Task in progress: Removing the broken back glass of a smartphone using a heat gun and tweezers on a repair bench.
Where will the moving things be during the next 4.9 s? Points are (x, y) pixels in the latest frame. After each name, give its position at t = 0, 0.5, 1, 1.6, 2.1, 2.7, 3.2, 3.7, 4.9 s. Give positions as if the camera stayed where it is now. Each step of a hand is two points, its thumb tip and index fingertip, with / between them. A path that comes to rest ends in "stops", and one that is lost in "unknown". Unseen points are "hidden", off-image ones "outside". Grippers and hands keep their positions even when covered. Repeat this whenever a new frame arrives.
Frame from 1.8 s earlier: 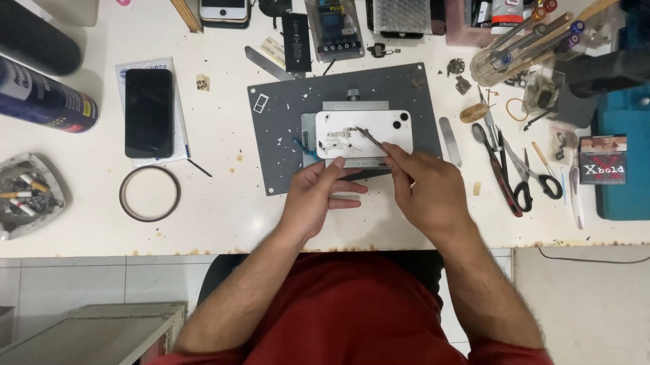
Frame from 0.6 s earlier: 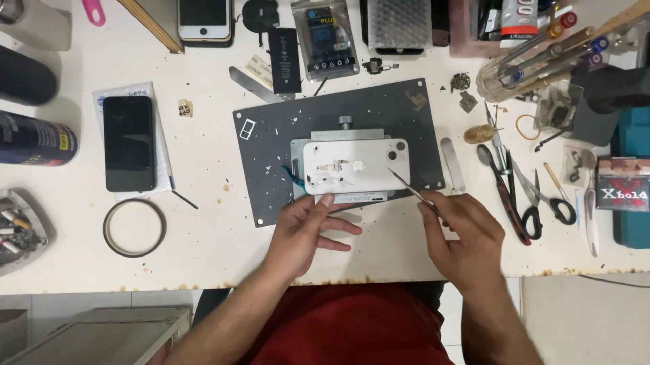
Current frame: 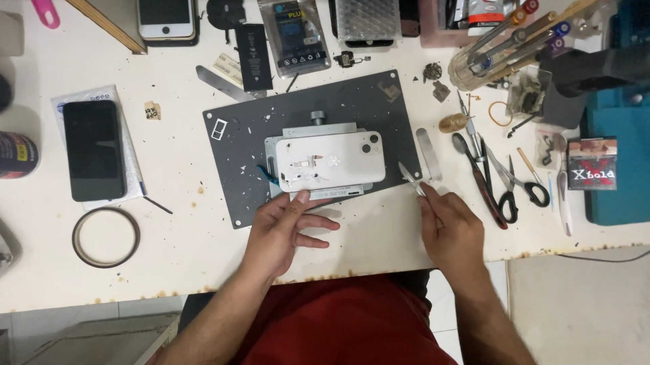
metal scalpel-like blade tool: (418, 189) (447, 195) (342, 171) (338, 169) (340, 169) (345, 172) (339, 170) (336, 170) (334, 167)
left hand: (303, 195)/(317, 199) (305, 190)/(320, 194) (306, 188)/(322, 193) (309, 187)/(324, 192) (307, 188)/(324, 192) (307, 189)/(323, 193) (307, 188)/(324, 196) (307, 188)/(323, 192) (314, 190)/(329, 191)
right hand: (425, 199)/(423, 187) (449, 205)/(451, 196) (356, 189)/(352, 173) (361, 194)/(349, 175) (362, 194)/(347, 176) (363, 190)/(353, 176) (360, 193)/(350, 178) (355, 187)/(343, 172) (354, 188)/(345, 171)

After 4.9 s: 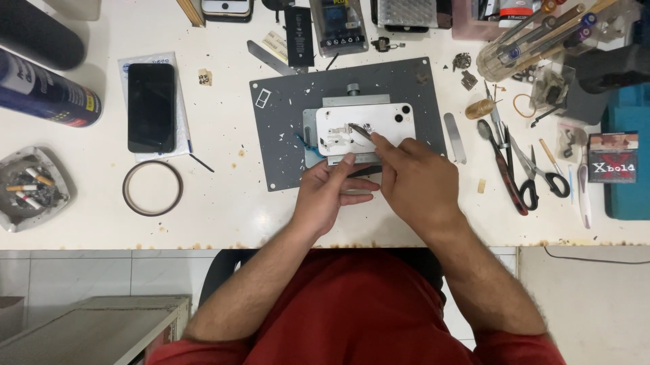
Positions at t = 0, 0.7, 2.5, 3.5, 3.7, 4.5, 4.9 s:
metal scalpel-like blade tool: (370, 137) (372, 132) hidden (455, 51) (461, 47) (428, 23) (431, 30)
black heat gun with hose: (632, 61) (632, 61) hidden (392, 67) (393, 65) (374, 62) (384, 62)
left hand: (351, 155)/(362, 161) (353, 156)/(364, 163) (221, 191)/(211, 187) (216, 190)/(212, 189) stops

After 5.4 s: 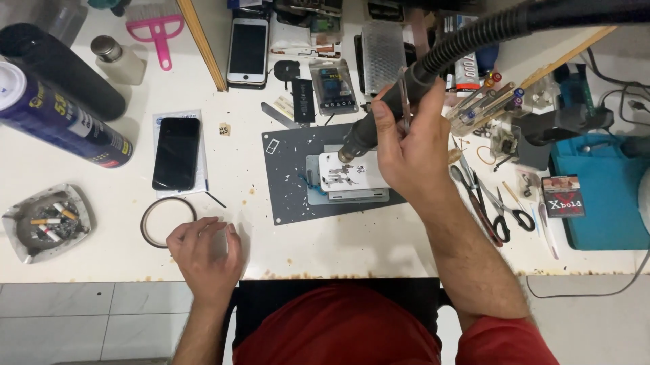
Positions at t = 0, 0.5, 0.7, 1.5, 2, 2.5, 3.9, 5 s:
right hand: (378, 105)/(405, 74) (383, 101)/(405, 80) (381, 100)/(406, 75) (369, 105)/(398, 73) (372, 105)/(404, 69) (375, 105)/(403, 74) (371, 105)/(404, 69) (367, 109)/(416, 62)

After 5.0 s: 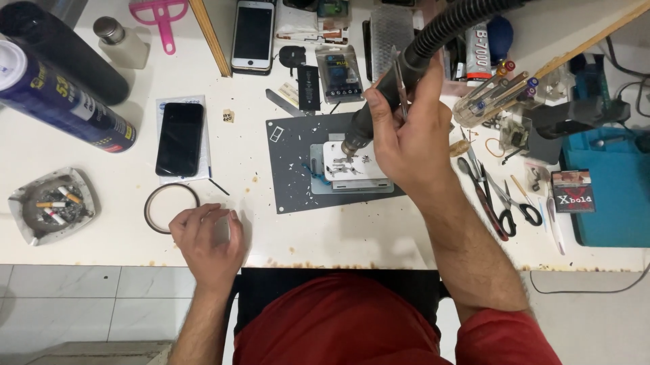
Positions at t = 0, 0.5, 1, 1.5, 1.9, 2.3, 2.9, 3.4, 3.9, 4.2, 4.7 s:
metal scalpel-like blade tool: (400, 83) (405, 76) (411, 70) (407, 65) (409, 64) (397, 71) (407, 67) (387, 78) (405, 72) (404, 69) (409, 68)
black heat gun with hose: (384, 98) (390, 92) (394, 90) (389, 86) (389, 86) (374, 95) (390, 89) (369, 97) (386, 92) (385, 92) (390, 93)
right hand: (373, 94)/(426, 44) (376, 85)/(421, 43) (383, 80)/(421, 49) (378, 75)/(418, 35) (378, 77)/(422, 38) (366, 84)/(396, 53) (377, 81)/(422, 40) (359, 91)/(393, 55) (374, 84)/(425, 39) (374, 84)/(418, 44) (378, 82)/(424, 41)

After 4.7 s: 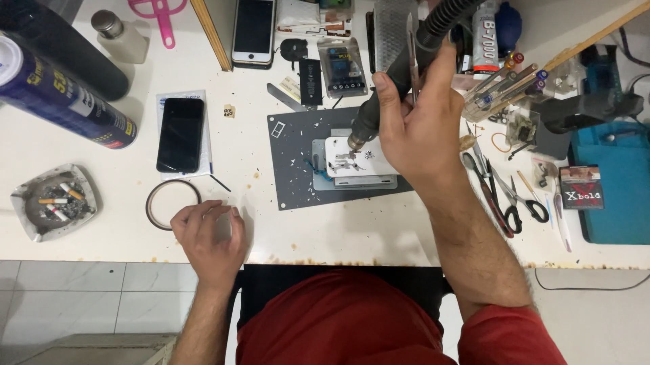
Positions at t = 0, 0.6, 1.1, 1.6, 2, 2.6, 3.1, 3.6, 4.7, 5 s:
metal scalpel-like blade tool: (413, 60) (410, 62) (411, 63) (420, 64) (416, 58) (393, 65) (406, 59) (402, 65) (409, 59) (413, 61)
black heat gun with hose: (393, 86) (393, 83) (392, 86) (398, 84) (397, 80) (373, 88) (387, 85) (382, 89) (386, 85) (390, 87)
right hand: (381, 75)/(429, 31) (375, 78)/(423, 36) (378, 78)/(430, 31) (387, 73)/(428, 36) (382, 74)/(430, 28) (361, 81)/(396, 48) (374, 76)/(413, 39) (371, 82)/(410, 48) (377, 77)/(415, 44) (379, 79)/(423, 41)

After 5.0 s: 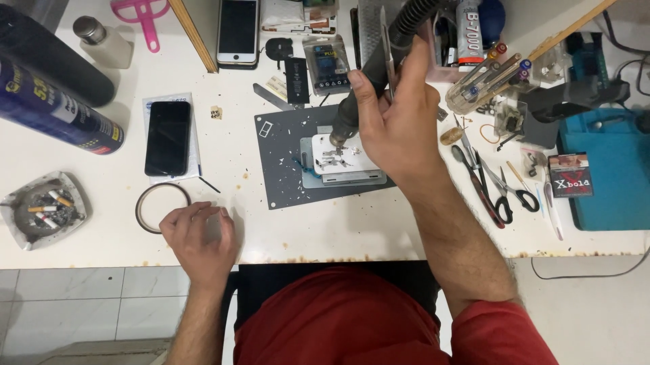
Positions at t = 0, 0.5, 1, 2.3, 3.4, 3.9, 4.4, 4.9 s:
metal scalpel-like blade tool: (389, 55) outside hidden hidden (359, 153) (355, 156) stops
black heat gun with hose: (369, 81) (566, 65) hidden (601, 92) stops
left hand: (221, 208)/(218, 209) (219, 211)/(218, 210) (224, 212)/(217, 205) (344, 187)/(347, 144) (343, 180)/(351, 185) (353, 172)/(368, 185) stops
right hand: (356, 74)/(398, 34) (624, 56)/(640, 43) unknown

